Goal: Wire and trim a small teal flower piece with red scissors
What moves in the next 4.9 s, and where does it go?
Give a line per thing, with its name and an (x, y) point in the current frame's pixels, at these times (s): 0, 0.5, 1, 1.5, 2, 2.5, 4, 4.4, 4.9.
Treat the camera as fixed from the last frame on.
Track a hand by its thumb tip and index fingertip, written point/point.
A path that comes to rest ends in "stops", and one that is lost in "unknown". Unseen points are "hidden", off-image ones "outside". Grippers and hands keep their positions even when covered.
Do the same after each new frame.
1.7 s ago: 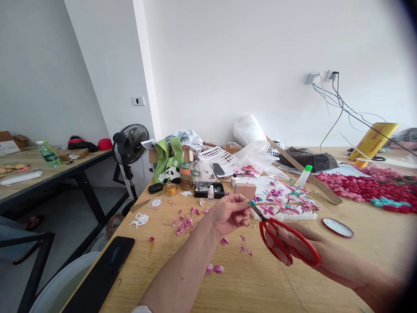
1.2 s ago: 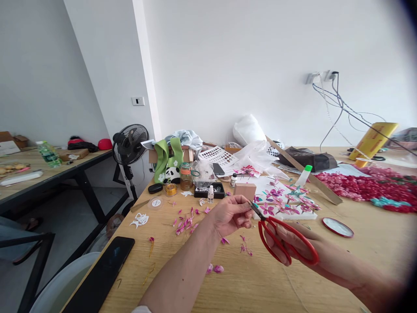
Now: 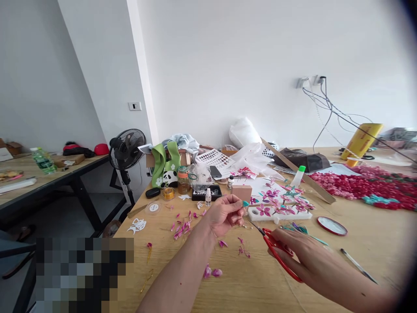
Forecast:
red-handled scissors: (275, 246) (298, 222) (282, 218) (287, 222) (285, 226) (305, 239) (297, 255) (300, 254) (298, 257)
small teal flower piece: (246, 204) (249, 206) (251, 208) (255, 209) (256, 211) (254, 208) (264, 223) stops
left hand: (246, 203)/(239, 205) (250, 204)/(243, 207) (253, 205)/(246, 209) (256, 206)/(249, 209) (257, 208)/(251, 211) (254, 205)/(249, 208) (270, 219)/(259, 221) (271, 221)/(260, 223) (270, 221)/(262, 225)
right hand: (269, 248)/(274, 255) (269, 222)/(278, 229) (256, 216)/(266, 218) (262, 221)/(270, 222) (261, 221)/(270, 223) (285, 226)/(279, 235) (282, 253)/(295, 258) (285, 253)/(300, 262) (283, 258)/(299, 267)

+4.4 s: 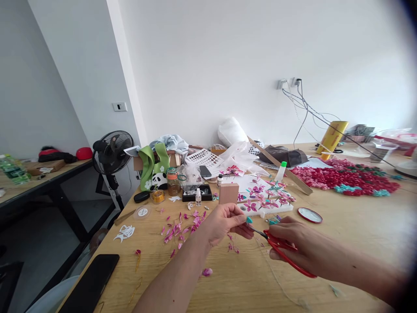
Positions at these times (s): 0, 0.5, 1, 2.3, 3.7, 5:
red-handled scissors: (280, 245) (279, 249) (277, 250) (276, 252) (283, 262) (246, 241)
small teal flower piece: (249, 221) (249, 222) (249, 221) (251, 222) (242, 210) (240, 204)
left hand: (253, 217)/(244, 220) (253, 217)/(246, 221) (252, 216)/(245, 220) (253, 218)/(246, 222) (242, 209)/(238, 210) (240, 206)/(235, 207)
right hand: (268, 245)/(281, 253) (266, 251)/(280, 257) (263, 248)/(277, 259) (261, 254)/(279, 259) (277, 241)/(277, 276) (253, 223)/(235, 243)

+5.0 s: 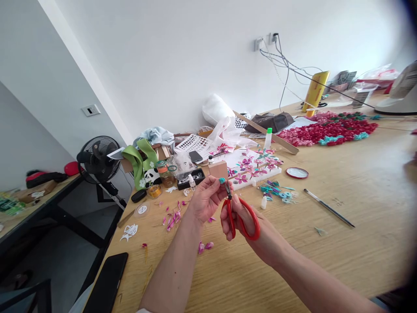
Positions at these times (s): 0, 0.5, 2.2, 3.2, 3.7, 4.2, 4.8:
red-handled scissors: (237, 212) (236, 210) (410, 238) (410, 238) (410, 238) (410, 238) hidden
small teal flower piece: (222, 181) (223, 182) (237, 213) (270, 257) (315, 296) (279, 278) (223, 202)
left hand: (221, 182)/(218, 185) (223, 183)/(220, 187) (236, 212)/(234, 215) (271, 256)/(263, 256) (314, 295)/(312, 299) (274, 282)/(279, 282) (223, 204)/(224, 203)
right hand: (234, 196)/(221, 218) (232, 194)/(221, 215) (328, 243)/(315, 237) unknown

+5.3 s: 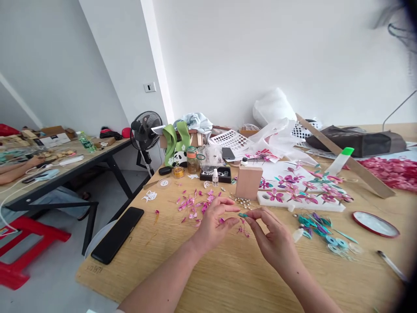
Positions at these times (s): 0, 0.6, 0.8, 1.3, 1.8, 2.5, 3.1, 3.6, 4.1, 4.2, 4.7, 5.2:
small teal flower piece: (243, 215) (239, 218) (240, 219) (239, 220) (239, 220) (240, 222) (238, 220) (239, 222) (235, 216) (234, 215) (232, 213) (231, 213)
left hand: (239, 220)/(241, 210) (236, 221)/(240, 217) (237, 221)/(241, 217) (238, 221)/(239, 219) (238, 222)/(239, 219) (239, 222)/(238, 222) (240, 224)/(239, 216) (239, 222)/(238, 221) (233, 215)/(232, 217) (233, 215)/(232, 216) stops
right hand: (248, 219)/(246, 220) (243, 220)/(241, 224) (243, 221)/(241, 226) (242, 221)/(241, 226) (243, 221)/(242, 226) (242, 222)/(242, 228) (242, 220)/(242, 226) (241, 222)/(240, 227) (238, 220)/(241, 222) (234, 224)/(240, 228) (237, 222)/(234, 227) (236, 223)/(235, 229)

